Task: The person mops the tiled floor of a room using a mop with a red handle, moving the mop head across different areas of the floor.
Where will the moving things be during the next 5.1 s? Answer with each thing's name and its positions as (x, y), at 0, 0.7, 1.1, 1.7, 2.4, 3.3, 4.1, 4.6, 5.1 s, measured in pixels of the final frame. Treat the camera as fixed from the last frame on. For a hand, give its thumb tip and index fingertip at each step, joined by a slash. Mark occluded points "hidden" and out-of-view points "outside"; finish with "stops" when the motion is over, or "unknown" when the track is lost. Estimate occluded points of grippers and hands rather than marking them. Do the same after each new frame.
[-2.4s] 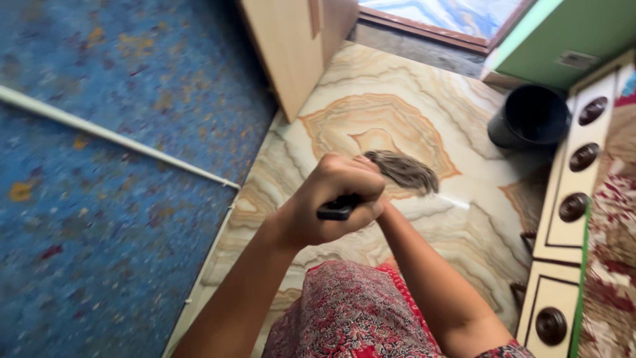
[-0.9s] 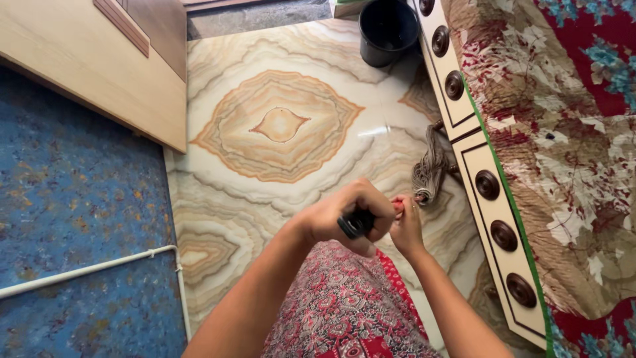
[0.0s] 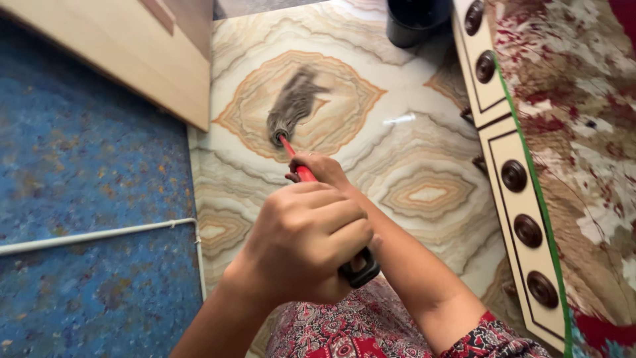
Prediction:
string mop with red handle: (301, 171) (528, 310) (498, 337) (351, 255) (286, 185) (396, 280) (275, 179) (249, 210) (350, 264)
left hand: (366, 247)/(350, 239) outside outside/(511, 352) outside/(293, 357) (184, 138)/(190, 156) (405, 226)/(399, 230) (201, 175)/(190, 191) (148, 197)/(130, 213) (304, 182)/(297, 188)
right hand: (289, 174)/(296, 165) (470, 287)/(480, 283) (467, 323)/(476, 312) (356, 230)/(361, 215) (306, 183)/(312, 170) (396, 286)/(406, 280) (299, 167)/(306, 152) (281, 196)/(273, 181) (362, 272)/(362, 264)

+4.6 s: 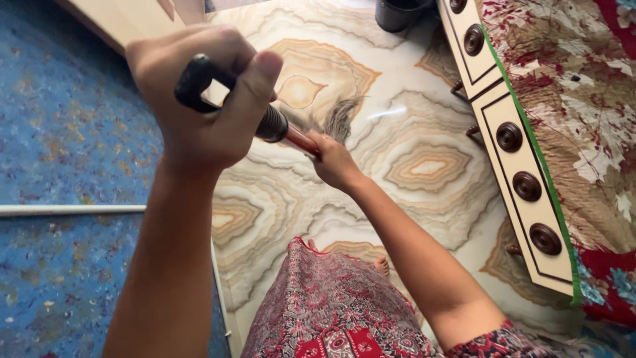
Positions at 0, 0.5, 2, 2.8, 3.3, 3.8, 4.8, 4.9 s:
string mop with red handle: (306, 144) (393, 206) (335, 189) (391, 261) (359, 187) (356, 131) (573, 113) (591, 111)
left hand: (281, 52)/(251, 84) (360, 108)/(352, 117) (319, 174)/(264, 171) (376, 210)/(379, 205) (315, 222)/(305, 209) (341, 134)/(327, 143) outside outside
right hand: (315, 153)/(308, 139) (396, 226)/(395, 219) (329, 202)/(341, 196) (393, 283)/(395, 268) (356, 187)/(355, 173) (350, 139)/(351, 130) (525, 134)/(528, 128) (532, 151)/(538, 145)

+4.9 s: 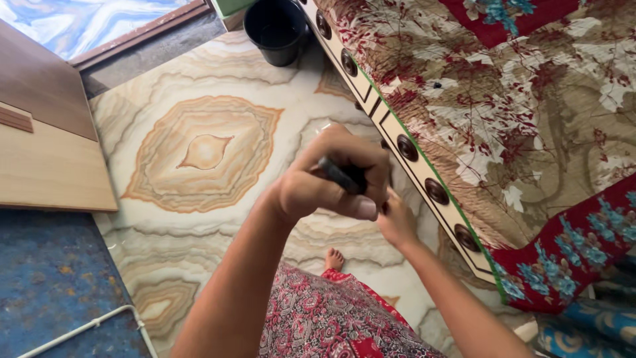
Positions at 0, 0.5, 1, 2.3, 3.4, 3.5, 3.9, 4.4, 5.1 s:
string mop with red handle: (364, 187) (396, 256) (298, 152) (150, 95) (205, 110) (218, 109) (220, 103) (166, 131) (254, 120)
left hand: (367, 219)/(362, 200) (384, 210)/(378, 213) (244, 79)/(236, 101) outside (108, 128)/(94, 135) (124, 125)/(120, 132) (124, 110)/(124, 117) (49, 171)/(63, 184) (169, 129)/(176, 130)
right hand: (370, 206)/(376, 196) (396, 277)/(403, 275) (319, 180)/(322, 167) (197, 135)/(194, 125) (233, 133)/(235, 133) (247, 131)/(247, 132) (250, 128)/(249, 127) (187, 159)/(194, 156) (281, 152)/(282, 128)

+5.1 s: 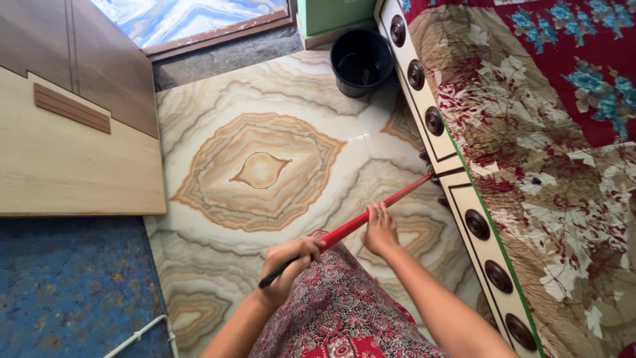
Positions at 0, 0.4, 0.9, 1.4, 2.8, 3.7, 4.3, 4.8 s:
string mop with red handle: (362, 218) (317, 230) (352, 195) (310, 185) (331, 195) (252, 253) (355, 195) (315, 228)
left hand: (302, 261)/(307, 259) (237, 305)/(239, 304) (295, 224)/(300, 226) (249, 173)/(254, 181) (299, 228)/(302, 221) (189, 318)/(190, 317) (340, 252)/(336, 247) (296, 281)/(291, 280)
right hand: (363, 230)/(369, 205) (318, 239)/(319, 222) (357, 206)/(360, 188) (306, 192)/(314, 179) (339, 190)/(341, 179) (274, 241)/(268, 230) (361, 204)/(360, 182) (328, 225)/(321, 208)

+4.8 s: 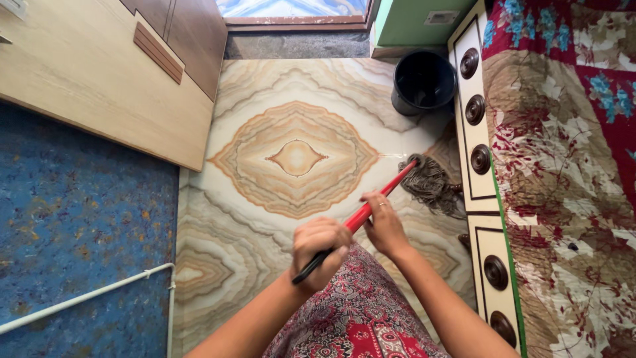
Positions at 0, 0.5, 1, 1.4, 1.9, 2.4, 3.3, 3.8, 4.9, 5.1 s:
string mop with red handle: (364, 213) (410, 153) (359, 199) (412, 159) (350, 170) (364, 174) (394, 218) (392, 195) (368, 199) (333, 191)
left hand: (350, 250)/(346, 248) (392, 164)/(395, 164) (334, 219)/(340, 227) (388, 187)/(389, 185) (288, 188)/(297, 187) (332, 184)/(339, 189) (382, 264)/(378, 258) (367, 217)/(376, 211) (331, 227)/(335, 224) (292, 239)/(294, 237)
right hand: (366, 217)/(366, 198) (393, 194)/(405, 167) (353, 216)/(354, 183) (387, 212)/(401, 184) (366, 212)/(375, 179) (350, 179)/(355, 177) (365, 218)/(378, 223) (378, 211)/(385, 189) (353, 216)/(367, 183) (324, 206)/(327, 178)

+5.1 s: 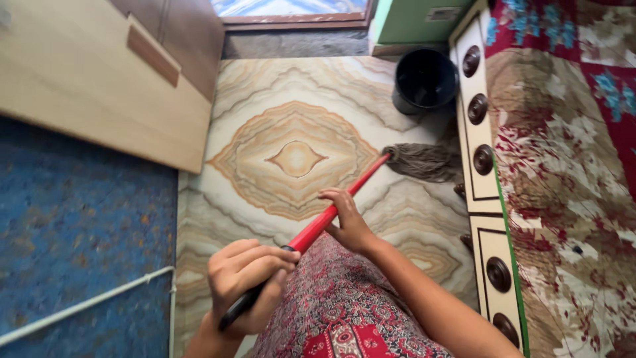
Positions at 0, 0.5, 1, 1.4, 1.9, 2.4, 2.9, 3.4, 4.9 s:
string mop with red handle: (331, 212) (333, 212) (410, 253) (363, 239) (371, 194) (426, 246) (443, 260) (424, 225) (388, 238)
left hand: (286, 271)/(288, 268) (293, 251)/(290, 251) (375, 264)/(379, 264) (325, 272)/(325, 270) (364, 184)/(353, 182) (426, 208)/(423, 218) (471, 219)/(462, 229) (460, 149)/(451, 166) (412, 281)/(400, 290)
right hand: (323, 223)/(326, 195) (331, 211)/(336, 204) (403, 253)/(410, 242) (352, 240)/(366, 214) (360, 179)/(368, 182) (411, 238)/(418, 245) (422, 255)/(428, 262) (405, 220)/(407, 217) (366, 224)/(372, 221)

